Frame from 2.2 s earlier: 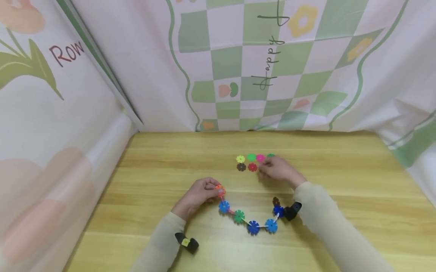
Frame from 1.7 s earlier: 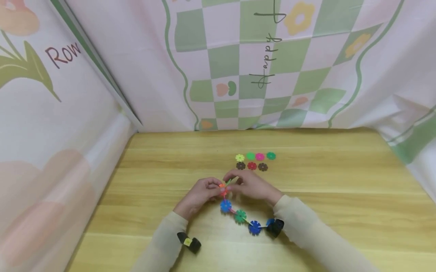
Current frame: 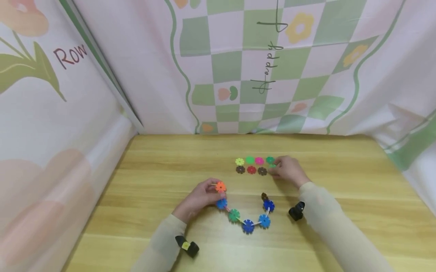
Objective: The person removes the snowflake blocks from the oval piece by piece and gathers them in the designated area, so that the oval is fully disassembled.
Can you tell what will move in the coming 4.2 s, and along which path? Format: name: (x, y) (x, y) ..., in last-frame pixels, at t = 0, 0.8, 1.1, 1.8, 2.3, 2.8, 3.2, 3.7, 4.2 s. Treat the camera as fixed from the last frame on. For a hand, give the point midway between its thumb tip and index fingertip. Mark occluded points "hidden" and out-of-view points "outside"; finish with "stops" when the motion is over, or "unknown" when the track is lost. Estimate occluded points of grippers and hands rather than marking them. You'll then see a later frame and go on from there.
orange snowflake block: (221, 187) (223, 182) (226, 182) (231, 182) (234, 185) (237, 182) (246, 179) (272, 165) (284, 167)
pink snowflake block: (222, 196) (224, 190) (226, 190) (230, 190) (233, 194) (233, 191) (230, 189) (228, 187) (229, 186)
light blue snowflake block: (222, 203) (223, 198) (226, 197) (228, 199) (230, 201) (230, 198) (228, 198) (227, 196) (226, 195)
dark blue snowflake block: (248, 226) (246, 224) (247, 224) (248, 229) (247, 235) (245, 232) (243, 231) (242, 229) (241, 227)
white snowflake block: (256, 224) (255, 223) (256, 223) (256, 230) (256, 237) (254, 235) (252, 235) (251, 232) (250, 230)
light blue snowflake block: (264, 221) (263, 221) (264, 221) (263, 228) (266, 238) (263, 238) (261, 237) (260, 234) (259, 232)
white snowflake block: (268, 213) (268, 214) (269, 214) hidden hidden hidden hidden (267, 229) (267, 227)
dark blue snowflake block: (268, 206) (270, 206) (271, 207) hidden hidden hidden hidden (273, 224) (273, 222)
brown snowflake block: (264, 197) (267, 197) (268, 198) hidden hidden hidden hidden (274, 214) (273, 212)
left hand: (233, 189) (236, 191) (237, 193) (240, 195) (242, 199) (242, 197) (240, 196) (238, 194) (238, 192)
right hand: (279, 169) (280, 169) (264, 170) (235, 187) (239, 192) (241, 189) (245, 183) (279, 166) (294, 174)

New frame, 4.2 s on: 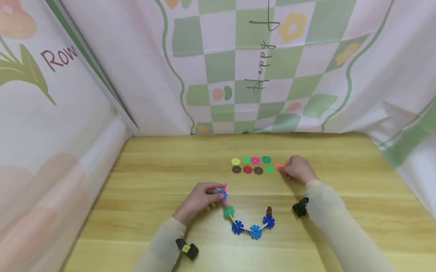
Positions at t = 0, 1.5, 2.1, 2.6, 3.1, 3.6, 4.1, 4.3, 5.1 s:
pink snowflake block: (225, 186) (231, 190) (231, 186) (233, 183) (247, 165) (279, 156) (275, 159) stops
light blue snowflake block: (222, 195) (225, 196) (224, 189) (225, 190) (222, 184) (224, 184) (225, 182) (224, 183) (229, 184)
pink snowflake block: (225, 203) (225, 204) (221, 197) (222, 195) (224, 193) (223, 192) (222, 191) (222, 191) (227, 192)
green snowflake block: (229, 212) (227, 214) (219, 204) (222, 205) (221, 201) (222, 201) (222, 200) stops
yellow snowflake block: (232, 219) (228, 223) (216, 213) (220, 213) (218, 208) (220, 207) stops
dark blue snowflake block: (238, 227) (231, 232) (215, 221) (220, 222) (218, 217) stops
white snowflake block: (247, 230) (240, 236) (219, 231) (224, 231) (224, 226) stops
light blue snowflake block: (255, 231) (249, 237) (226, 238) (231, 237) (230, 233) stops
white snowflake block: (263, 227) (257, 233) (234, 242) (240, 240) (239, 235) stops
dark blue snowflake block: (269, 221) (262, 226) (243, 243) (249, 240) (248, 236) stops
brown snowflake block: (269, 211) (263, 216) (251, 237) (256, 233) (255, 230) stops
right hand: (290, 173) (237, 194) (238, 189) (236, 189) (251, 168) (286, 157) (286, 158) (284, 154) (235, 183)

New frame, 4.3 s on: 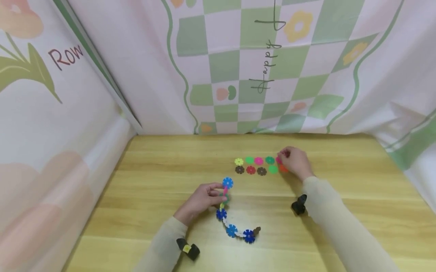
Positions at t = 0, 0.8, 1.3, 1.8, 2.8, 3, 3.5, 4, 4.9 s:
light blue snowflake block: (228, 183) (232, 184) (236, 183) (236, 179) (241, 179) (242, 179) hidden hidden hidden
pink snowflake block: (225, 191) (230, 192) (233, 193) (230, 189) (225, 188) (225, 187) (229, 189) (228, 189) (235, 181)
brown snowflake block: (257, 230) (258, 229) (257, 231) (255, 222) stops
right hand: (287, 155) (238, 183) (240, 190) (239, 186) (249, 179) (249, 179) (236, 188) (234, 195) (241, 187)

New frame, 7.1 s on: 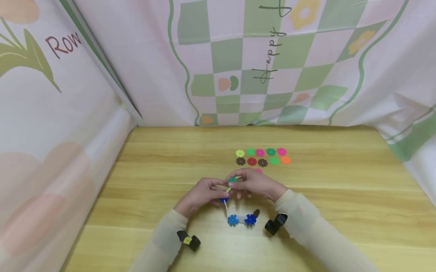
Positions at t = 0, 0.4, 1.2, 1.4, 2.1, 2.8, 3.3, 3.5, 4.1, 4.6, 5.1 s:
green snowflake block: (232, 180) (238, 181) (270, 171) stops
yellow snowflake block: (228, 190) (230, 192) (225, 182) (226, 182) (231, 186) (233, 189) (241, 185) (253, 174) (279, 168) stops
dark blue snowflake block: (223, 199) (225, 201) (222, 189) (223, 189) (226, 194) (227, 198) (227, 195) (225, 194) (225, 194) (226, 193) (228, 189)
white snowflake block: (226, 209) (226, 210) (224, 197) (225, 198) (229, 203) (227, 206) (227, 203) (226, 203) (226, 203) (228, 201) (233, 198)
right hand: (236, 185) (240, 188) (277, 171) (277, 171) (239, 188) (237, 194) (244, 190) (257, 179) (288, 169) (270, 173) (240, 200)

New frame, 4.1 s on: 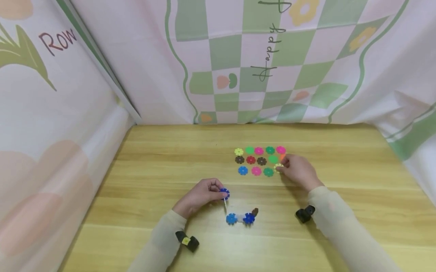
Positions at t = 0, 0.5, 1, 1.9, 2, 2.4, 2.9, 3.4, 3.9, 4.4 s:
dark blue snowflake block: (224, 193) (225, 192) (227, 188) (221, 183) (222, 184) (223, 187) (226, 184) (228, 183) (235, 179) (237, 178)
white snowflake block: (225, 202) (227, 200) (232, 197) (247, 182) (255, 177) (281, 164) (290, 165) (291, 164) stops
left hand: (235, 194) (236, 193) (237, 190) (230, 183) (231, 184) (232, 186) (234, 185) (236, 182) (244, 179) (248, 178)
right hand: (288, 167) (270, 172) (239, 199) (253, 182) (260, 177) (287, 165) (297, 165) (299, 167) (301, 168) (275, 190)

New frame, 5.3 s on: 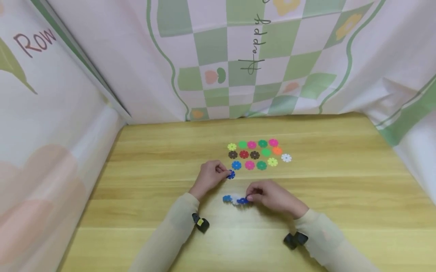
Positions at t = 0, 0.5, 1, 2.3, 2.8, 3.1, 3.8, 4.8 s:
light blue snowflake block: (228, 199) (223, 192) (219, 185) (217, 191) (210, 185) (211, 185) (216, 185) (215, 183)
white snowflake block: (235, 200) (232, 188) (228, 188) (224, 194) (220, 186) (221, 185) (225, 185) (224, 181)
dark blue snowflake block: (243, 201) (240, 191) (236, 192) (231, 200) (229, 188) (228, 186) (233, 185) (255, 173)
brown snowflake block: hidden hidden hidden (247, 187) (250, 174) (245, 175) hidden (241, 175)
left hand: (238, 173) (240, 178) (242, 189) (242, 198) (235, 187) (233, 187) (237, 187) (237, 184)
right hand: (256, 199) (254, 190) (249, 190) (247, 191) (254, 178) (252, 176) (242, 183) (254, 176)

